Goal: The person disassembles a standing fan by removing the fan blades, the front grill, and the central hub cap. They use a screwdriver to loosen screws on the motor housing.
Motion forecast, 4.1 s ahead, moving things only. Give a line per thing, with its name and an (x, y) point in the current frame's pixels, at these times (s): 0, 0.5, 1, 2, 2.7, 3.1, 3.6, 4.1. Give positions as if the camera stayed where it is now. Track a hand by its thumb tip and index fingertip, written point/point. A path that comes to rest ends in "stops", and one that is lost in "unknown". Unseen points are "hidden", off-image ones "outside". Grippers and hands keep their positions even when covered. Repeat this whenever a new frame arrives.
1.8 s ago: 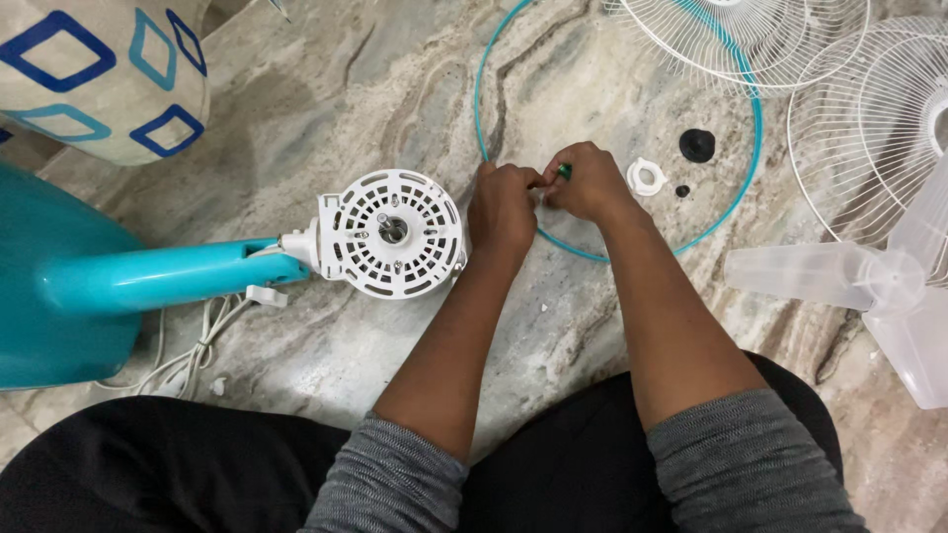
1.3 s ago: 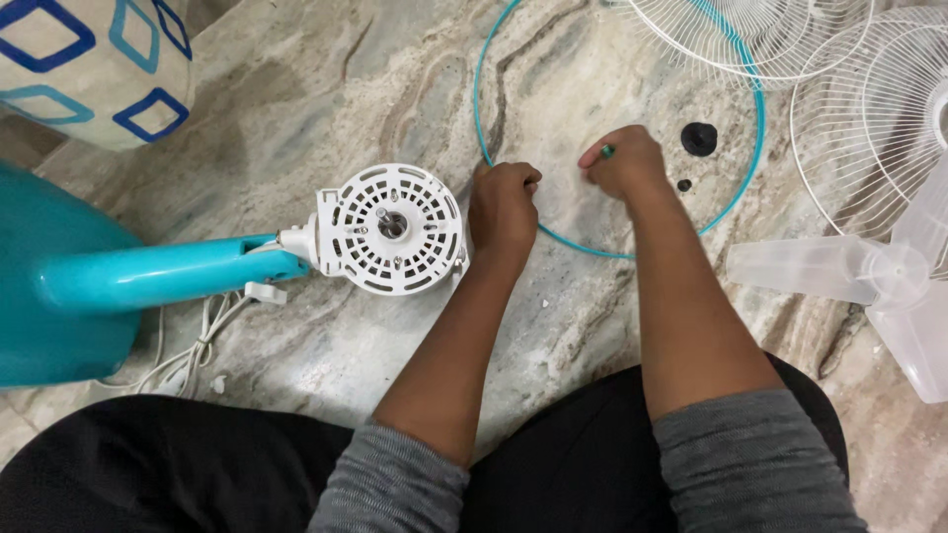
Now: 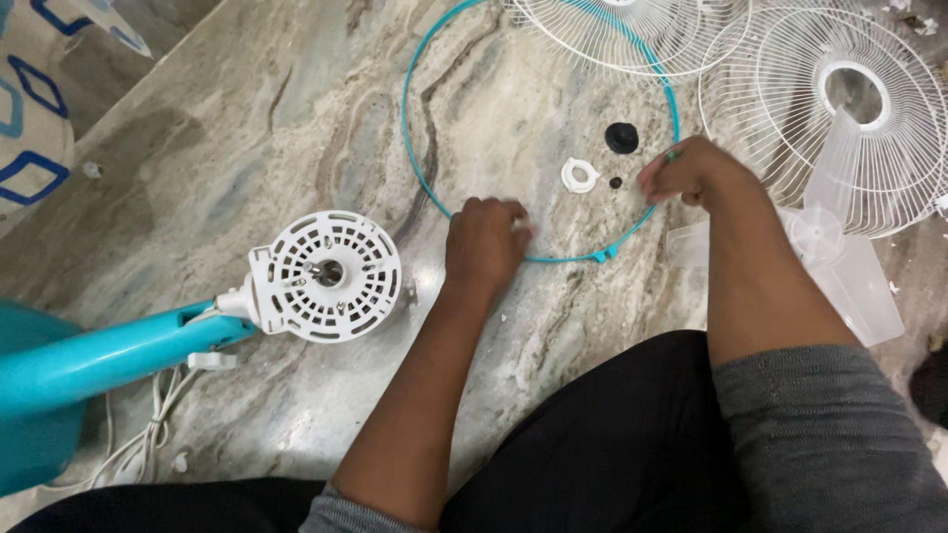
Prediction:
green-handled screwdriver: (671, 157) (653, 165) (535, 149) (475, 187) (502, 171) (411, 212) (316, 291) (301, 306)
left hand: (530, 232)/(522, 223) (552, 279)/(550, 274) (460, 216)/(461, 195) (444, 206)/(416, 181) (477, 168)/(468, 140) (317, 290)/(279, 255) (335, 380)/(262, 267) (338, 386)/(287, 285)
right hand: (651, 192)/(650, 187) (638, 199)/(632, 201) (517, 172)/(515, 166) (473, 213)/(469, 203) (475, 172)/(462, 159) (376, 207)/(386, 156) (303, 304)/(303, 262) (293, 319)/(284, 282)

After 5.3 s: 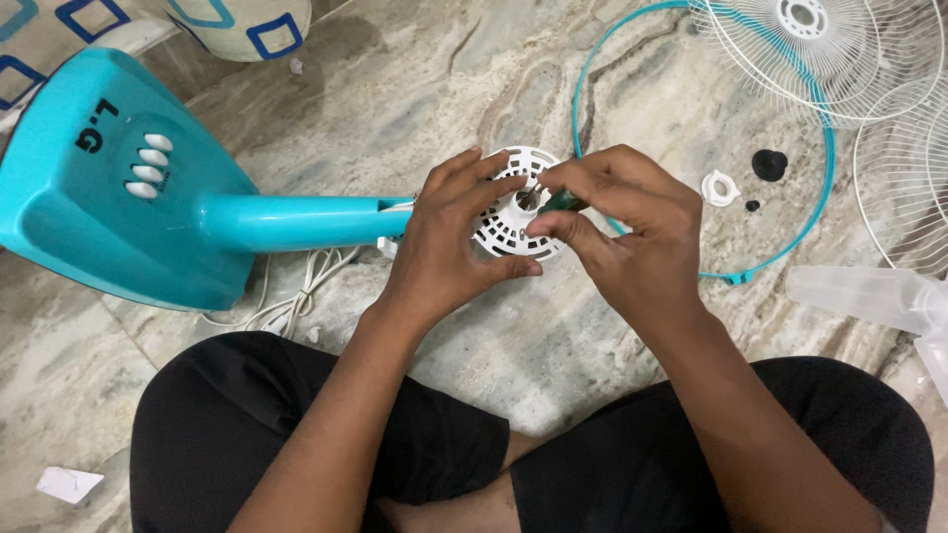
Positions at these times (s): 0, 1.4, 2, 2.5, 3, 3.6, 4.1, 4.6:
left hand: (538, 285)/(525, 183) (535, 277)/(510, 203) (533, 284)/(531, 230) stops
right hand: (526, 222)/(541, 177) (536, 240)/(543, 179) (564, 210)/(565, 182) (548, 221)/(563, 182) (554, 220)/(550, 177) (567, 202)/(551, 169) (573, 192)/(568, 158) (570, 192)/(573, 148)

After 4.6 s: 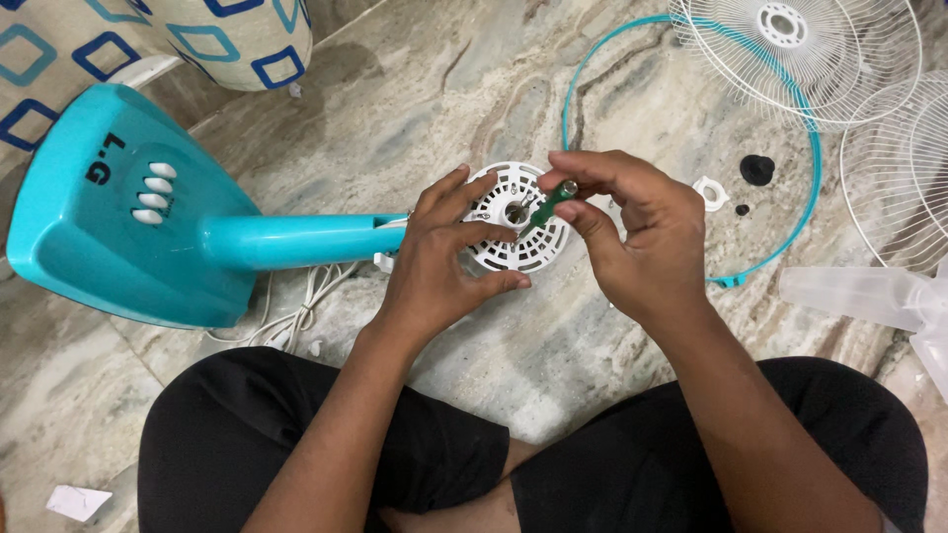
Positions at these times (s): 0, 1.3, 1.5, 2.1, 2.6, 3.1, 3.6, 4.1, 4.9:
green-handled screwdriver: (547, 209) (582, 198) (576, 201) (579, 201) (577, 202) (632, 220) (726, 176) (724, 165) (655, 180)
small metal screw: hidden hidden hidden hidden hidden hidden (662, 208) (677, 169) (623, 193)
left hand: (522, 294)/(519, 244) (514, 254)/(518, 243) (513, 251)/(515, 242) (522, 257)/(513, 240) (521, 247)/(509, 237) (534, 224)/(520, 217) (650, 204)/(640, 200) (669, 163)/(673, 164) (605, 188)/(612, 181)
right hand: (551, 206)/(551, 165) (586, 177)/(574, 143) (581, 180)/(567, 150) (583, 178)/(566, 150) (576, 180)/(561, 155) (598, 158)/(574, 164) (665, 196)/(656, 190) (681, 180)/(681, 174) (637, 195)/(635, 190)

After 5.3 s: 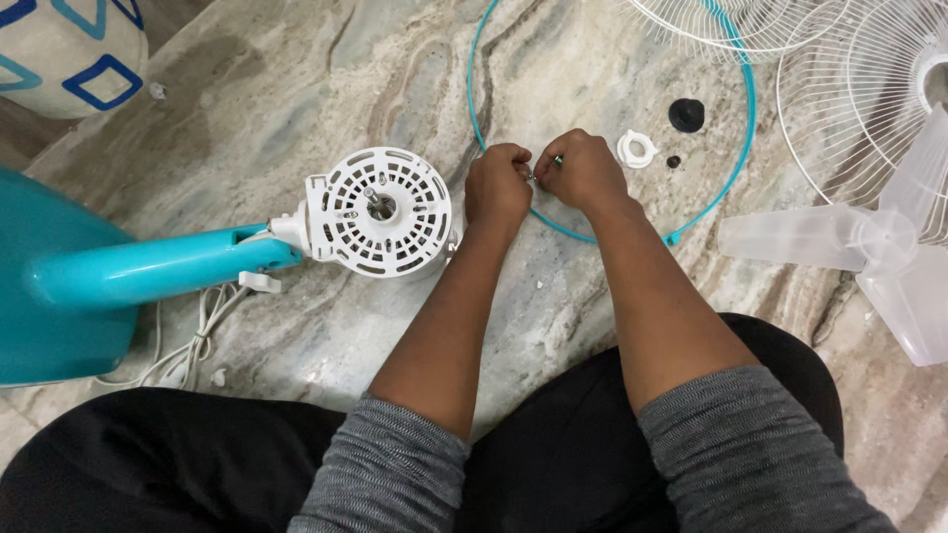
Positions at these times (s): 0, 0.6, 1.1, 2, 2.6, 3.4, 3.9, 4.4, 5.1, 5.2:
green-handled screwdriver: (558, 160) (562, 153) (572, 145) (548, 154) (419, 151) (332, 187) (325, 187) (317, 187) (306, 188) (304, 186)
small metal screw: (530, 175) (531, 172) (528, 184) (517, 234) hidden hidden hidden hidden hidden hidden
left hand: (515, 176)/(526, 158) (517, 176)/(528, 159) (530, 163)/(529, 155) (481, 227)/(467, 207) (347, 254)/(295, 183) (365, 311)/(329, 210) stops
right hand: (544, 181)/(543, 174) (545, 168)/(542, 165) (552, 165)/(550, 156) (552, 123)/(569, 96) (412, 148)/(457, 103) (325, 200)/(324, 162) (310, 204)/(319, 163) (291, 209)/(315, 169) (299, 195)/(292, 166) (307, 191)/(287, 169)

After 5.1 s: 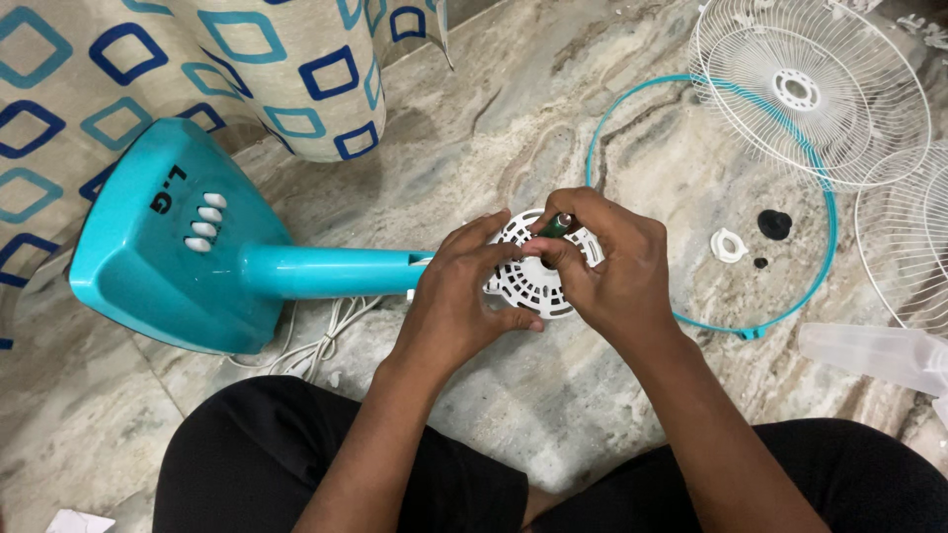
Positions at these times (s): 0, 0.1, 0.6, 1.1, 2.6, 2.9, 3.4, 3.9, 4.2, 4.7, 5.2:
right hand: (539, 235)/(550, 214) (547, 233)/(548, 216) (548, 239)/(523, 200) (533, 251)/(539, 195) (559, 235)/(536, 211) (533, 249)/(532, 212) (545, 241)/(539, 204) (559, 225)/(547, 196) (539, 245)/(545, 205) (533, 254)/(553, 219) (546, 234)/(548, 205)

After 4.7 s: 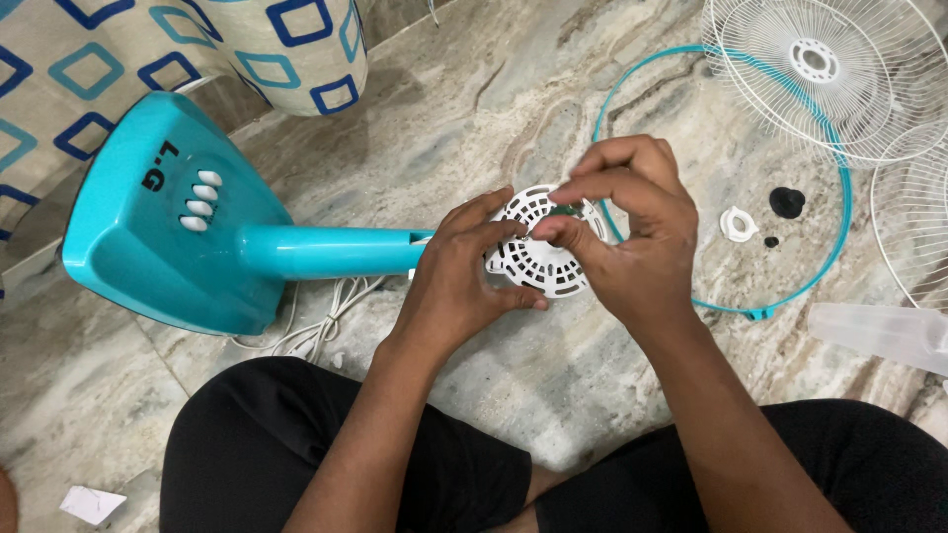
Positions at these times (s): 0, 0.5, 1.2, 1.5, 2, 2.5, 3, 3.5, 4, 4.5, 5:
green-handled screwdriver: (560, 212) (549, 207) (556, 204) (554, 200) (556, 200) (556, 199) (558, 197) (558, 195) (583, 213) (607, 228) (670, 234)
small metal screw: hidden hidden hidden hidden hidden (526, 231) (526, 232) (523, 232) (541, 231) (561, 229) (587, 226)
left hand: (542, 315)/(526, 229) (545, 316)/(527, 228) (545, 312)/(527, 228) (545, 312)/(527, 227) (545, 312)/(527, 226) (547, 312)/(529, 225) (547, 311)/(529, 224) (527, 272)/(523, 228) (519, 248)/(515, 235) (526, 241)/(509, 225) (590, 218)/(576, 211)
right hand: (534, 227)/(554, 190) (547, 207)/(549, 175) (532, 221)/(546, 175) (564, 196)/(558, 163) (562, 191)/(560, 157) (562, 195)/(562, 160) (571, 187)/(564, 145) (566, 186)/(561, 135) (591, 198)/(597, 154) (617, 212)/(627, 164) (647, 206)/(640, 164)

